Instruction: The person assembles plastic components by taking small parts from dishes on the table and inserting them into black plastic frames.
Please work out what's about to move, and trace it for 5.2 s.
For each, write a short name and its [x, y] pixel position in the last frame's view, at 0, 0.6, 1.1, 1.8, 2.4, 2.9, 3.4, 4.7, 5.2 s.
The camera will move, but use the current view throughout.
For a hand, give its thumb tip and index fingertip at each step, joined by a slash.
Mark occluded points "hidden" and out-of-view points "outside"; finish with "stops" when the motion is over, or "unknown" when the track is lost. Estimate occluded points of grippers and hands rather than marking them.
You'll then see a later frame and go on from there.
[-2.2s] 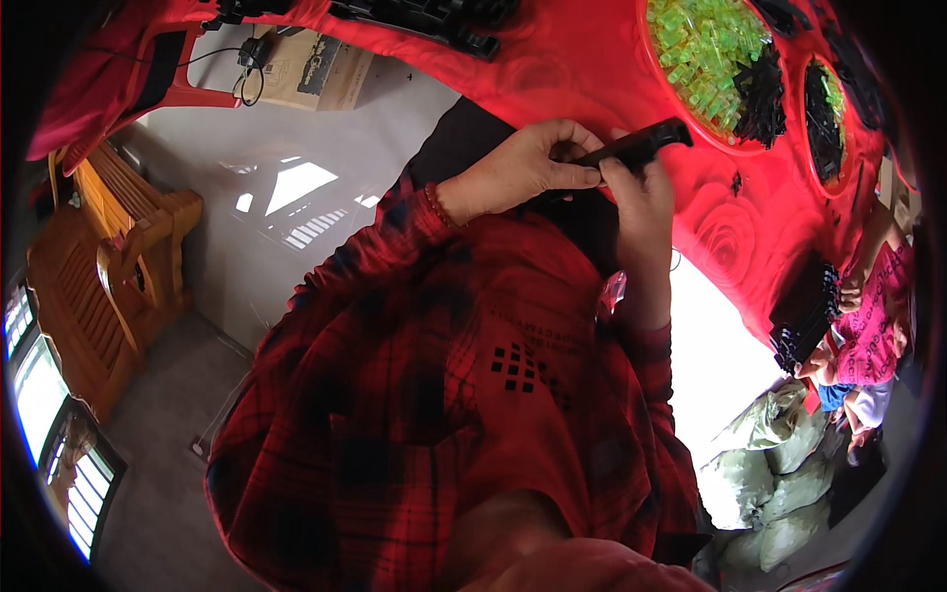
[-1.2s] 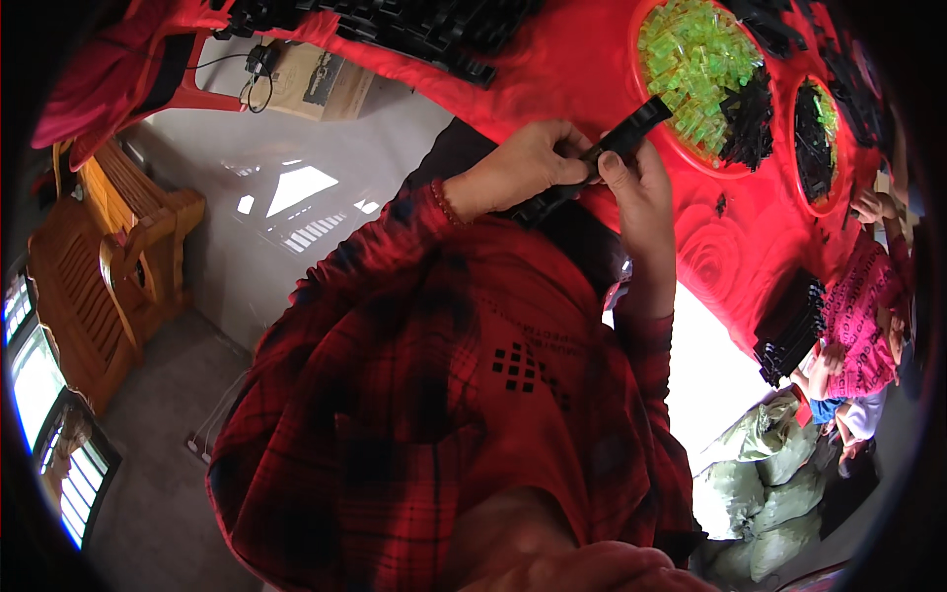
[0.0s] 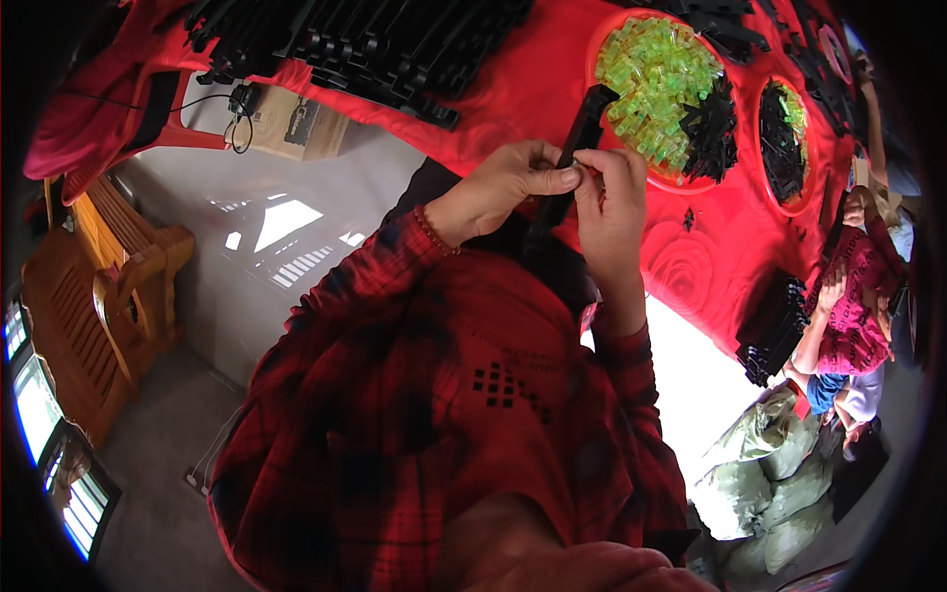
long black plastic frame: [568, 167] [554, 168] [546, 175] [557, 178] [555, 180] [552, 178] [559, 183] [557, 185] [566, 186]
left hand: [577, 173]/[574, 169] [560, 175]/[554, 168] [546, 197]/[548, 169] [547, 202]/[554, 165] [549, 206]/[557, 167] [552, 206]/[558, 167] [554, 211]/[564, 167] [560, 233]/[568, 166] [567, 225]/[574, 166]
right hand: [580, 169]/[584, 155] [675, 95]/[682, 80] [689, 95]/[696, 85] [575, 156]/[581, 150] [561, 163]/[567, 156] [560, 170]/[562, 157] [567, 190]/[573, 156] [556, 179]/[565, 162] [567, 185]/[566, 168]

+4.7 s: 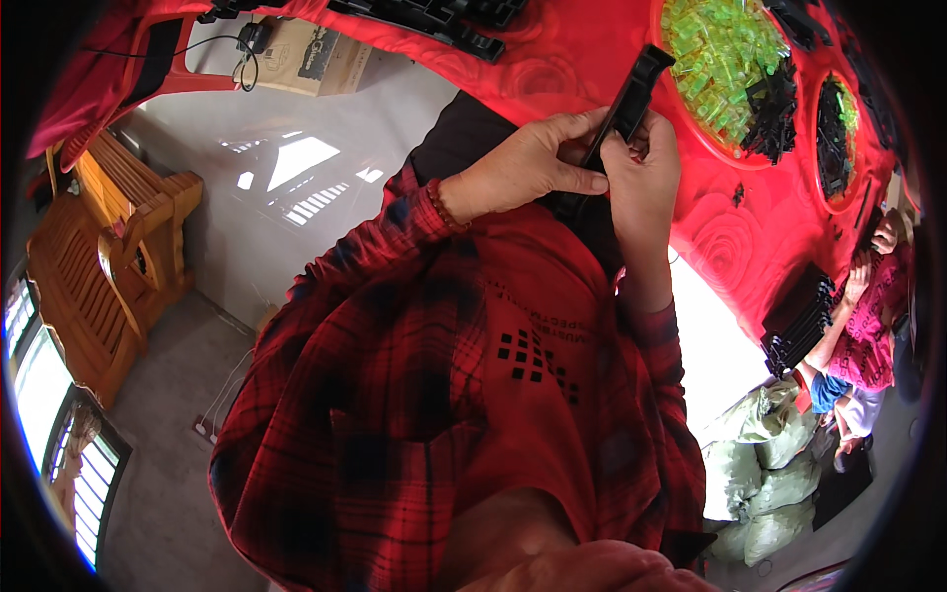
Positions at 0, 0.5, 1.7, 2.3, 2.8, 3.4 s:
long black plastic frame: [610, 136] [622, 139] [625, 137] [637, 138] [628, 126] [603, 112]
left hand: [611, 190]/[622, 117] [622, 182]/[630, 119] [615, 192]/[629, 104] [601, 188]/[646, 105] [595, 191]/[624, 103] [602, 154]/[595, 92]
right hand: [608, 129]/[620, 112] [623, 138]/[622, 119] [644, 142]/[641, 105] [612, 148]/[632, 131] [623, 130]/[624, 115] [743, 111]/[757, 103]

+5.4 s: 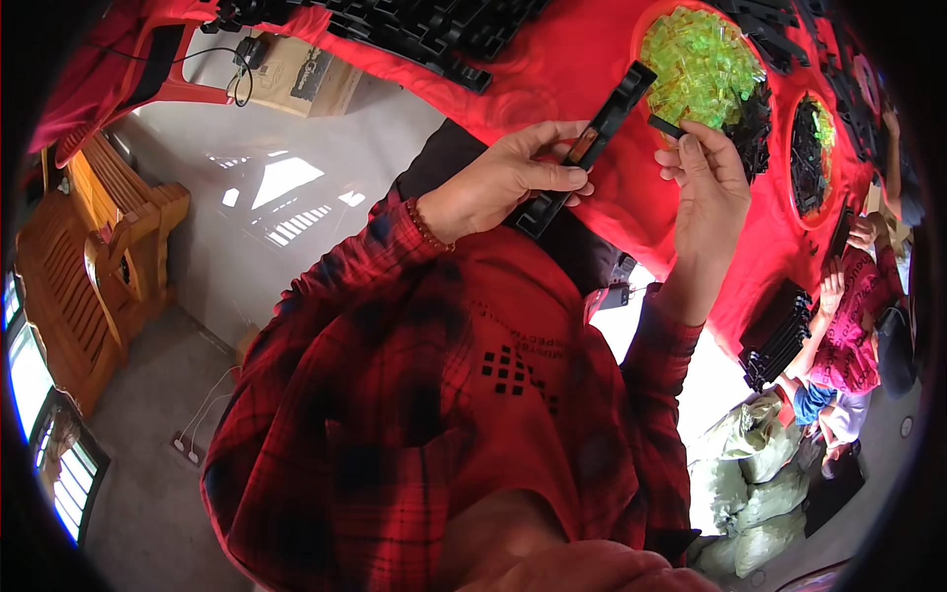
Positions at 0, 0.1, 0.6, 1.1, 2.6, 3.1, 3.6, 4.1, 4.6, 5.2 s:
long black plastic frame: [584, 149] [584, 150] [573, 137] [552, 133] [585, 157] [591, 167] [595, 174] [587, 180] [575, 184] [572, 175]
small yellow-green vial: [582, 147] [581, 145] [570, 130] [548, 127] [584, 150] [592, 162] hidden hidden hidden hidden
small black plastic strip: [667, 127] [661, 130] [638, 146] [610, 158] [642, 137] [660, 144] [592, 162] [585, 172] hidden hidden
left hand: [582, 174]/[590, 133] [582, 175]/[590, 137] [573, 161]/[575, 126] [554, 157]/[555, 117] [572, 187]/[584, 146] [578, 198]/[594, 158] [579, 212]/[594, 160] [575, 215]/[587, 169] [570, 212]/[569, 178] [568, 181]/[546, 171]
right hand: [689, 140]/[684, 123] [684, 140]/[680, 122] [660, 147]/[665, 129] [637, 157]/[643, 141] [671, 141]/[673, 136] [683, 152]/[688, 144] [618, 164]/[623, 161] [607, 161]/[613, 159] [590, 165]/[596, 165] [583, 171]/[586, 160]

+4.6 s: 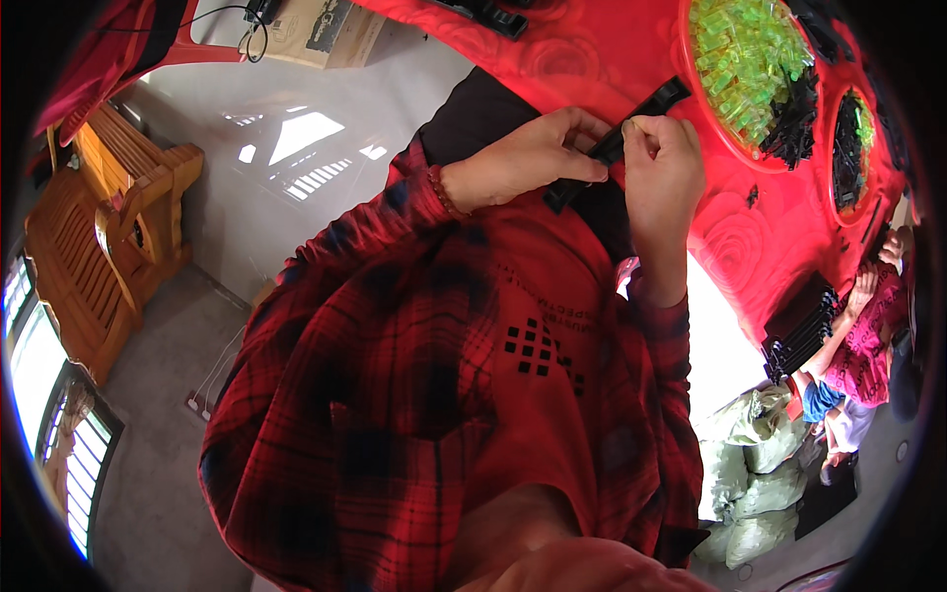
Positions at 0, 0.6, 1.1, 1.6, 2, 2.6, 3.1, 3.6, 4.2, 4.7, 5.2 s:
long black plastic frame: [614, 144] [611, 134] [610, 136] [620, 147] [622, 147] [629, 152] [625, 159] [633, 156] [644, 143] [699, 93] [649, 69]
left hand: [608, 173]/[607, 137] [606, 140]/[582, 127] [600, 138]/[584, 130] [612, 153]/[619, 138] [616, 150]/[614, 145] [622, 155]/[612, 154] [630, 163]/[616, 165] [613, 166]/[628, 152] [619, 146]/[618, 142] [635, 76]/[603, 26] [655, 64]/[651, 62]
right hand: [631, 126]/[637, 125] [623, 130]/[627, 120] [666, 136]/[673, 117] [661, 130]/[697, 106] [657, 137]/[706, 110] [645, 154]/[707, 132] [646, 159]/[703, 132] [680, 137]/[717, 116] [716, 156]/[730, 132] [747, 186]/[755, 175] [601, 161]/[650, 122]

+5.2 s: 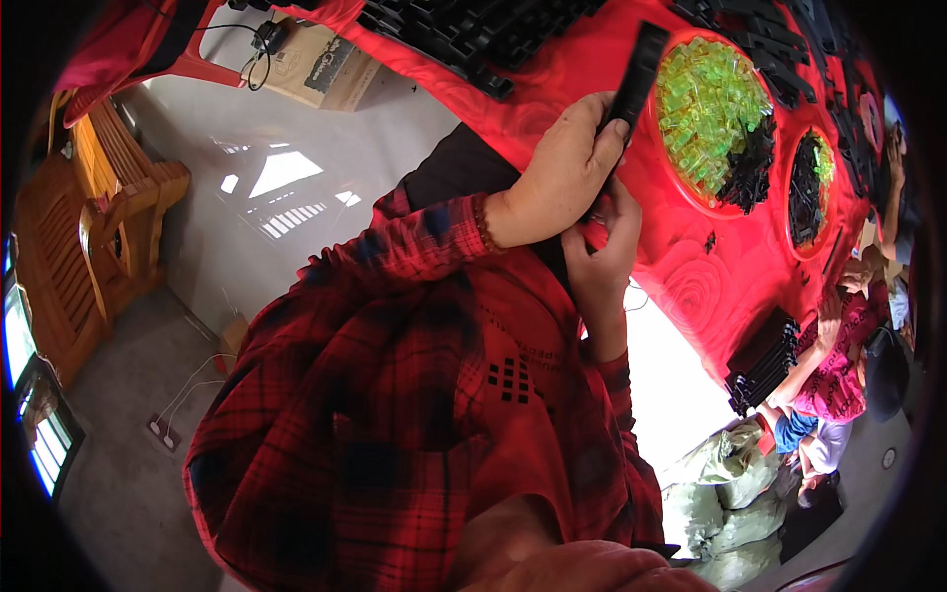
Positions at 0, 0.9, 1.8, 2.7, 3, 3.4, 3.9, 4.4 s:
long black plastic frame: [617, 130] [625, 174] [624, 197] [619, 197] [599, 183] [585, 175] [586, 184] [590, 187]
left hand: [622, 126]/[619, 123] [624, 179]/[622, 179] [621, 199]/[616, 201] [601, 207]/[606, 198] [593, 191]/[586, 175] [577, 186]/[567, 169] [589, 192]/[578, 179] [588, 191]/[576, 189]
right hand: [570, 214]/[616, 178] [711, 179]/[719, 147] [691, 209]/[704, 174] [695, 195]/[694, 167] [672, 209]/[687, 185] [615, 201]/[608, 176] [615, 212]/[602, 183] [642, 162]/[653, 146]

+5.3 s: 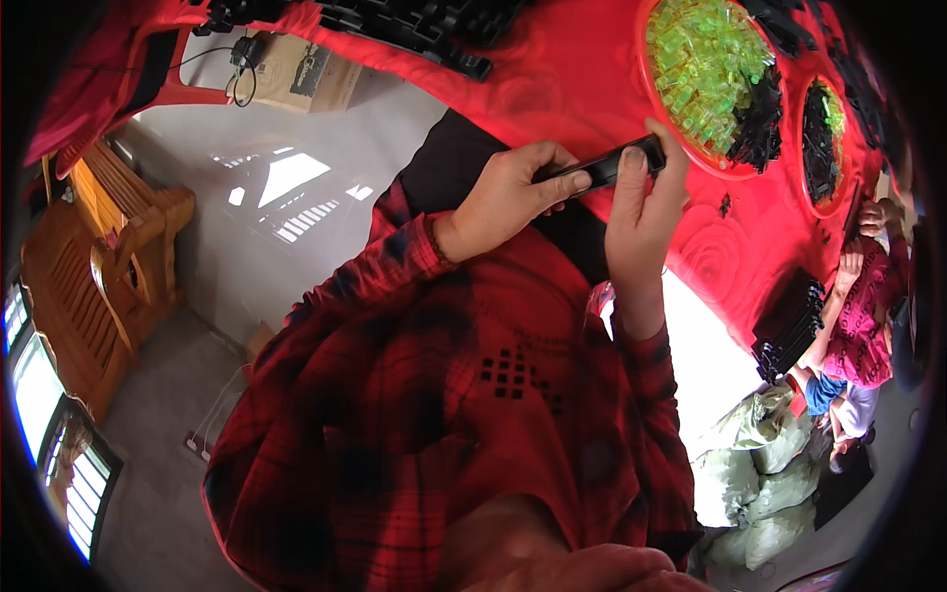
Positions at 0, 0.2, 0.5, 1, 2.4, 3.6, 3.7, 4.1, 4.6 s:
long black plastic frame: [584, 175] [595, 179] [597, 174] [589, 167] [576, 122] [570, 126] [571, 127] [566, 126] [558, 128]
small yellow-green vial: hidden hidden hidden hidden hidden [593, 128] [593, 127] [607, 122] [613, 117]
left hand: [581, 183]/[574, 177] [588, 185]/[595, 178] [582, 186]/[593, 170] [574, 187]/[579, 161] [568, 152]/[574, 107] [540, 158]/[563, 136] [541, 157]/[563, 136] [544, 154]/[560, 131] [511, 139]/[515, 114]
right hand: [629, 152]/[650, 126] [653, 148]/[666, 124] [660, 148]/[664, 121] [645, 139]/[647, 123] [738, 110]/[749, 111] [596, 132]/[598, 119] [596, 133]/[598, 119] [617, 127]/[620, 116] [631, 120]/[629, 110]

